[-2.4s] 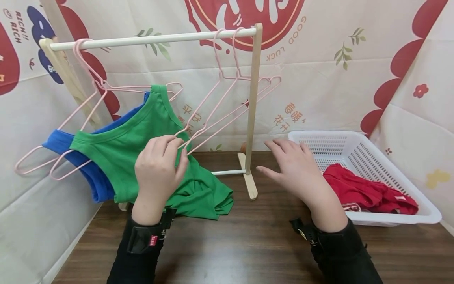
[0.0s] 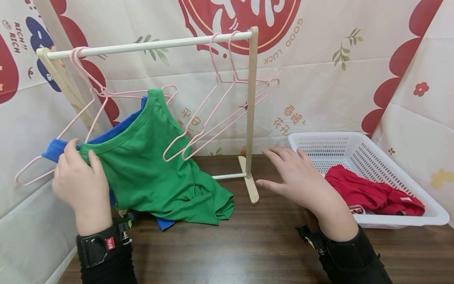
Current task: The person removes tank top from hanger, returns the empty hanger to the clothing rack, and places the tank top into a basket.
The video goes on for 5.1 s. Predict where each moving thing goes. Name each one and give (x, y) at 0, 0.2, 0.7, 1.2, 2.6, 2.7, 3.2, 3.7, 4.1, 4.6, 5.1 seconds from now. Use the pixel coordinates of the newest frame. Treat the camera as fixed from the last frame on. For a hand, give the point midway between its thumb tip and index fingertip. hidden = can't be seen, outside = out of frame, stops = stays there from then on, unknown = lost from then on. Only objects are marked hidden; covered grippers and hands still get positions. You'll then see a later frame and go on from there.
green tank top: (156, 163) (156, 162) (158, 162) (160, 161) (169, 173) (171, 174) (173, 177) (178, 181) (182, 186) (188, 192) (194, 194)
pink wire hanger: (113, 118) (114, 118) (117, 117) (122, 115) (161, 129) (163, 131) (167, 138) (174, 147) (184, 153) (195, 163) (204, 170)
left hand: (89, 144) (94, 150) (95, 155) (99, 150) (121, 152) (123, 153) (131, 157) (142, 164) (148, 168) (159, 172) (167, 175)

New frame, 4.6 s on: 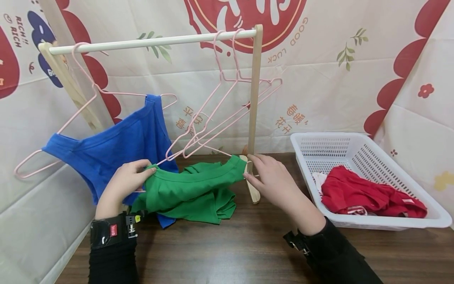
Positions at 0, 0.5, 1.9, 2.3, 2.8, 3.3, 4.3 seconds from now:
green tank top: (190, 191) (196, 193) (203, 197) (203, 197) (206, 194) (206, 195) (212, 195)
pink wire hanger: (198, 162) (206, 170) (224, 180) (225, 175) (226, 167) (228, 166) (250, 167)
left hand: (162, 171) (169, 174) (182, 180) (183, 179) (182, 173) (185, 174) (201, 179)
right hand: (253, 166) (256, 175) (271, 194) (276, 189) (282, 174) (279, 166) (277, 158)

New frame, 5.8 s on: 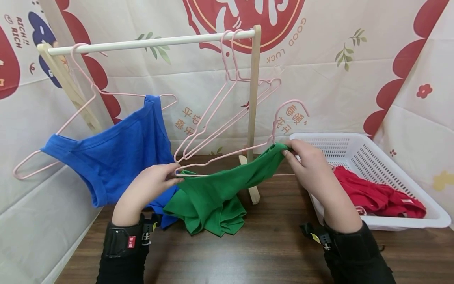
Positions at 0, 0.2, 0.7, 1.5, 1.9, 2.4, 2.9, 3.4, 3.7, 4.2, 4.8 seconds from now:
pink wire hanger: (267, 158) (264, 159) (260, 161) (249, 157) (240, 153) (228, 148) (217, 147) (208, 145) (197, 130) (204, 132) (206, 133)
left hand: (190, 179) (193, 178) (192, 177) (170, 164) (157, 159) (143, 157) (134, 155) (126, 154) (119, 153) (125, 153) (127, 154)
right hand: (289, 151) (287, 153) (284, 155) (283, 156) (283, 158) (284, 158) (287, 160) (290, 163) (290, 163) (287, 159) (284, 161)

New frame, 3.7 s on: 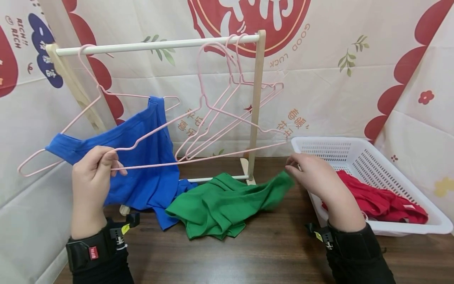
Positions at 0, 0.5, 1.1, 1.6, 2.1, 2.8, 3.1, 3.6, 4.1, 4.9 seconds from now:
pink wire hanger: (201, 132) (208, 135) (210, 135) (197, 130) (170, 122) (140, 113) (131, 111) (138, 107) (168, 103) (194, 98)
left hand: (124, 154) (130, 154) (132, 155) (121, 156) (99, 156) (81, 158) (75, 160) (79, 153) (108, 146) (141, 136)

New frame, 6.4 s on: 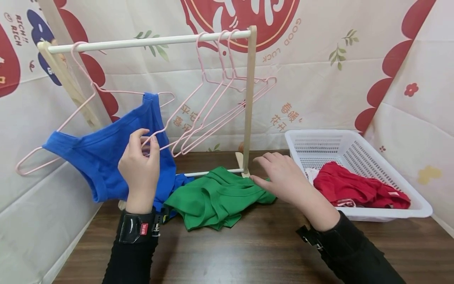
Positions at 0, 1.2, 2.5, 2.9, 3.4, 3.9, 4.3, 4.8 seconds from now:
green tank top: (215, 197) (215, 197) (215, 197) (220, 199) (219, 198) (222, 201) (224, 204) (229, 209)
left hand: (157, 133) (183, 155) (204, 179) (204, 180) (205, 180) (205, 186) stops
right hand: (260, 171) (241, 188) (225, 201) (223, 204) (226, 203) (233, 201) (238, 202) (246, 202)

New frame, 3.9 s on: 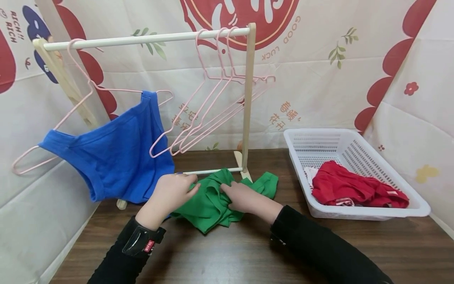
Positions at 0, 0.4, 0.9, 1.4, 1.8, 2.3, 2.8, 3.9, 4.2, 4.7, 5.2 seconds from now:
green tank top: (220, 200) (222, 203) (227, 208) (232, 203) (242, 190) (264, 162) (281, 148) (324, 147) (331, 151) (330, 163) (323, 164)
left hand: (204, 185) (203, 186) (204, 186) (214, 182) (219, 175) (223, 169) (239, 163) (256, 165) (254, 165) (255, 168) (255, 170)
right hand: (232, 199) (237, 201) (245, 201) (253, 192) (261, 179) (286, 152) (308, 135) (350, 131) (356, 136) (343, 148) (331, 150)

